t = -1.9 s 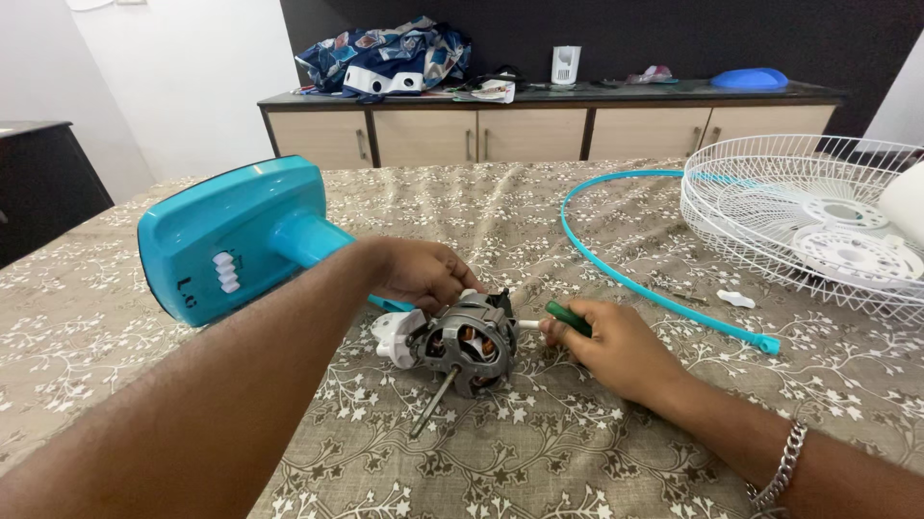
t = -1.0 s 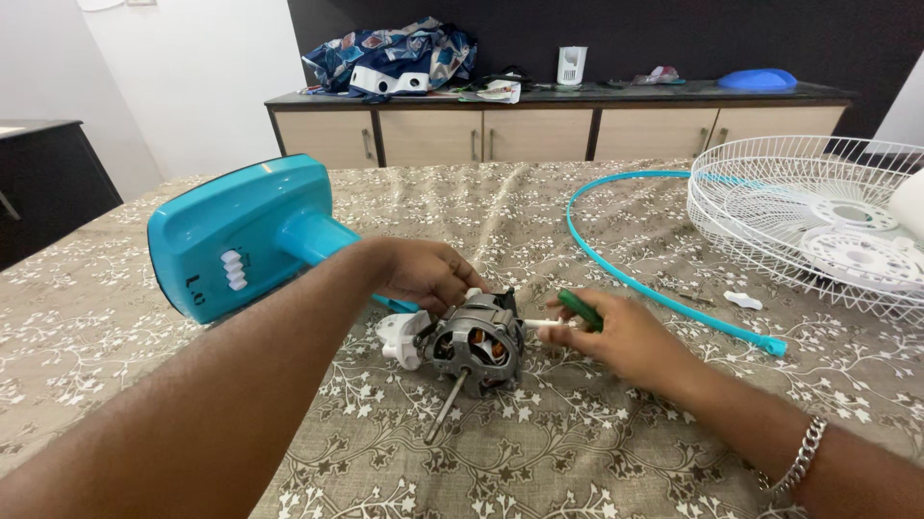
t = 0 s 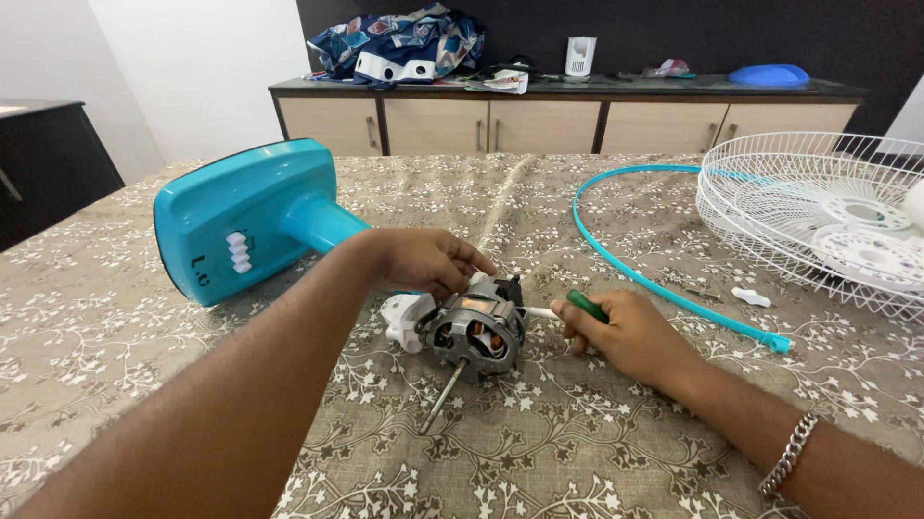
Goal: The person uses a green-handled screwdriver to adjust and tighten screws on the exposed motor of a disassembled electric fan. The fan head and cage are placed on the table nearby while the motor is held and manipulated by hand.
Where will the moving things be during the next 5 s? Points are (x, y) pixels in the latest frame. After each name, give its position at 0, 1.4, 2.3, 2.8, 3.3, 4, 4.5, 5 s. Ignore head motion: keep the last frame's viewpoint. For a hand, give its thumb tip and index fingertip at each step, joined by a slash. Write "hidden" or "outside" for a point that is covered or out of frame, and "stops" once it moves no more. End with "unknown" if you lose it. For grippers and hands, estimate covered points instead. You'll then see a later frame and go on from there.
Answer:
left hand: (465, 292)/(498, 279) (492, 322)/(508, 270) stops
right hand: (555, 308)/(573, 340) (534, 352)/(546, 306) (529, 349)/(547, 300) (531, 334)/(544, 309) (535, 341)/(536, 322) (544, 324)/(558, 341) (540, 322)/(553, 310) (539, 325)/(557, 311)

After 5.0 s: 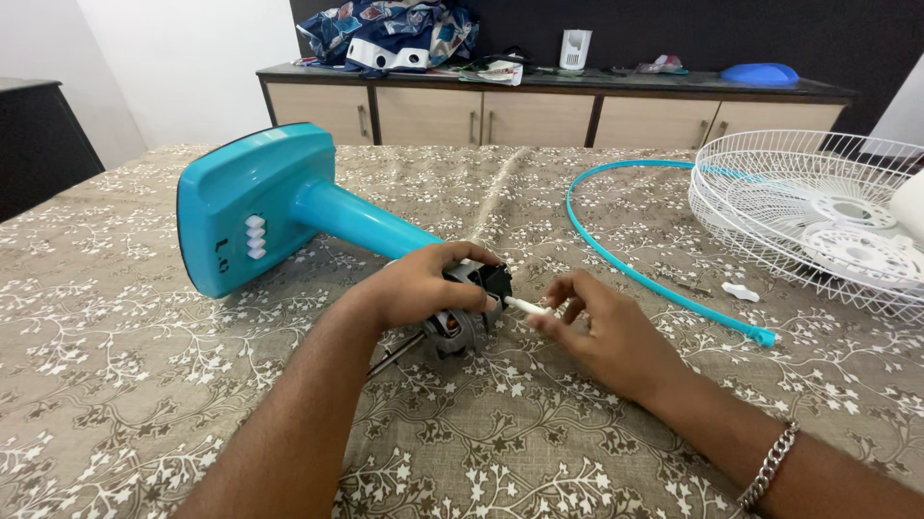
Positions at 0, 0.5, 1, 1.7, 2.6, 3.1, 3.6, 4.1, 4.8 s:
grey metal fan motor: (463, 308) (462, 310) (463, 310) (462, 310) (441, 294) (448, 298) stops
green-handled screwdriver: (595, 300) (595, 300) (595, 300) (595, 300) (572, 251) (536, 270) (522, 283) (543, 284) (525, 289)
white plastic oscillation knob: (533, 308) (530, 329) (527, 349) (691, 296) stops
left hand: (486, 308)/(496, 266) (484, 310)/(496, 268) (485, 310)/(497, 266) (484, 311)/(494, 267) (449, 295)/(470, 236) (477, 277)/(482, 256) (491, 242)/(480, 240) (480, 268)/(486, 257) (481, 268)/(490, 254)
right hand: (534, 318)/(552, 305) (527, 335)/(549, 293) (550, 369)/(541, 341) (686, 286)/(699, 282) (561, 252)/(558, 251) (545, 256)/(542, 269) (537, 280)/(526, 265) (560, 278)/(525, 289) (542, 283)/(502, 288)

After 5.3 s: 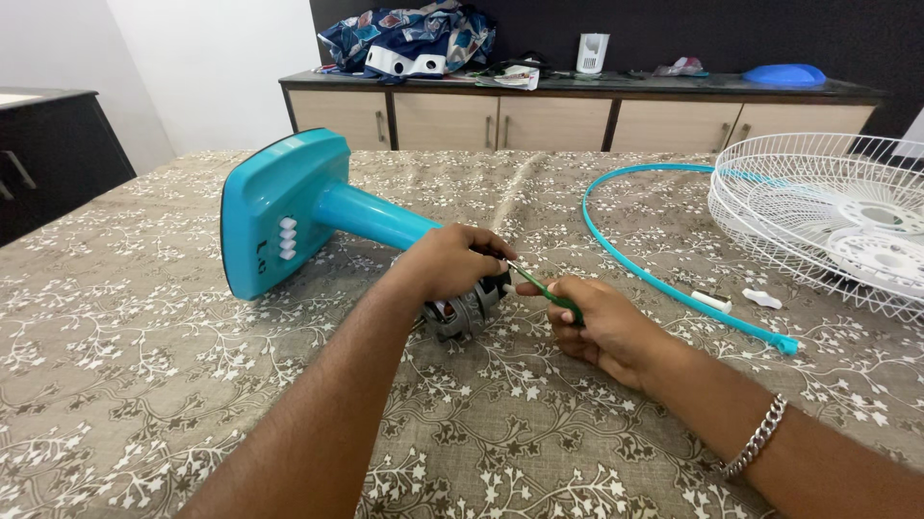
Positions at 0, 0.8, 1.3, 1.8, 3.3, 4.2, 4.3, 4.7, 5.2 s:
green-handled screwdriver: (541, 288) (540, 274) (551, 279) (547, 297) (540, 334) (539, 318) (536, 306) (540, 339) (542, 338)
right hand: (556, 287)/(519, 292) (546, 270)/(556, 271) (534, 286)/(547, 271) (552, 290)/(536, 313) (536, 323)/(522, 338) (527, 325)/(519, 321) (522, 315)/(517, 316) (532, 322)/(516, 337) (523, 321)/(517, 341)

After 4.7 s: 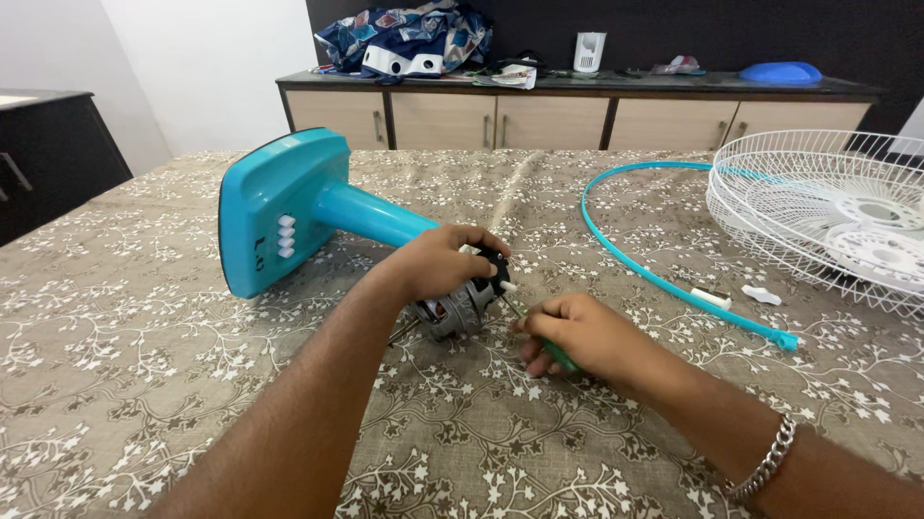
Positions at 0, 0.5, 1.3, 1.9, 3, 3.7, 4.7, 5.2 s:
green-handled screwdriver: (540, 337) (543, 337) (537, 330) hidden (538, 309) (539, 319) (537, 319) (538, 328)
right hand: (532, 321)/(516, 336) (523, 320)/(517, 340) (528, 311)/(520, 304) (520, 325)/(521, 315) (526, 316)/(525, 300) (536, 313)/(516, 329) (534, 307)/(524, 324) (524, 316)/(515, 334)

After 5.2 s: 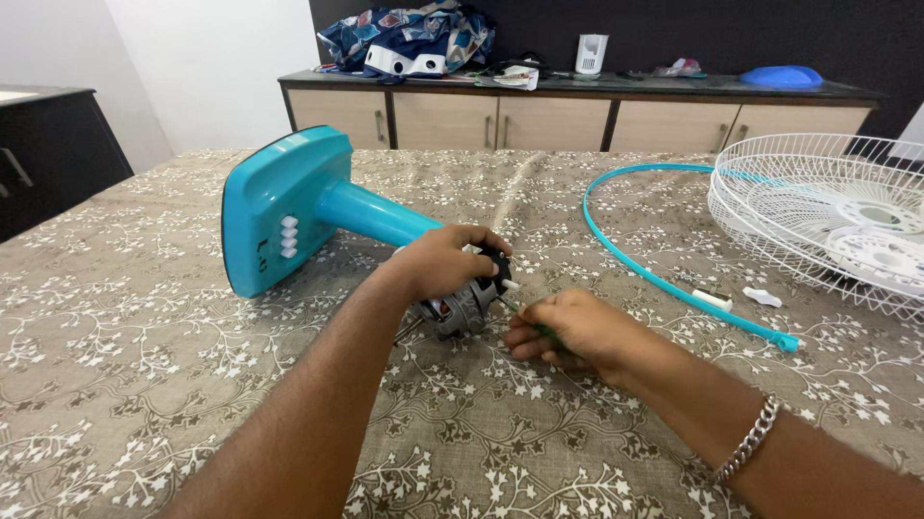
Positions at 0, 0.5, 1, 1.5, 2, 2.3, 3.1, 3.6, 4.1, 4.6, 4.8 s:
green-handled screwdriver: (539, 327) (527, 317) (524, 317) (544, 342) (552, 305) (556, 336) (548, 316) (545, 284) (550, 301) stops
left hand: (493, 271)/(505, 254) (492, 270)/(506, 254) (493, 271)/(509, 252) (490, 272)/(504, 253) (488, 273)/(502, 256) (495, 268)/(504, 243) (491, 261)/(486, 249) (480, 337)/(454, 254) (468, 319)/(447, 244) (468, 355)/(466, 251) (472, 344)/(456, 240)
right hand: (525, 316)/(516, 333) (527, 307)/(520, 317) (521, 315)/(529, 304) (521, 321)/(534, 297) (534, 313)/(523, 314) (544, 304)/(534, 316) (544, 293)/(526, 292) (570, 279)/(532, 278) (530, 299)/(537, 300) (541, 290)/(548, 301) (536, 294)/(549, 290)

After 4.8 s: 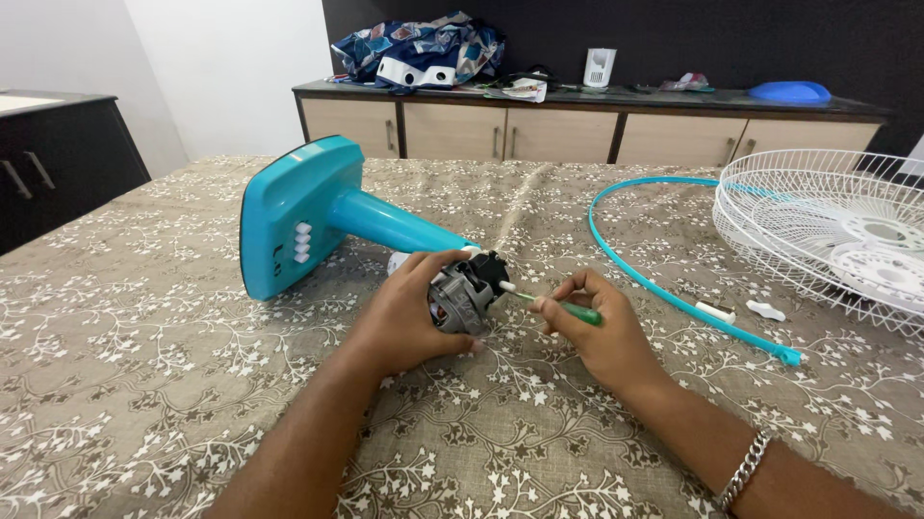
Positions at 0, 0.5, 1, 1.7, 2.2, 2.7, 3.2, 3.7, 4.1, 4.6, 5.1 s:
grey metal fan motor: (465, 294) (447, 261) (468, 280) (468, 285) (466, 286) (465, 285) (485, 297) (467, 288) stops
green-handled screwdriver: (559, 306) (563, 279) (563, 293) (559, 296) (544, 301) (534, 308) (547, 307) (535, 322) (544, 315) (548, 315) (541, 322)
left hand: (479, 352)/(465, 250) (481, 311)/(429, 227) (497, 333)/(454, 237) (497, 336)/(456, 239) (481, 335)/(463, 245) (480, 332)/(462, 244) (489, 348)/(483, 256) (482, 337)/(461, 244) (485, 340)/(458, 242) (487, 339)/(462, 245) (482, 339)/(462, 248)
right hand: (542, 304)/(555, 300) (572, 282)/(561, 272) (561, 290)/(567, 297) (557, 291)/(564, 297) (553, 295)/(525, 312) (528, 319)/(525, 304) (539, 320)/(538, 315) (530, 320)/(515, 318) (551, 301)/(509, 308) (557, 302)/(520, 311) (539, 310)/(519, 314)

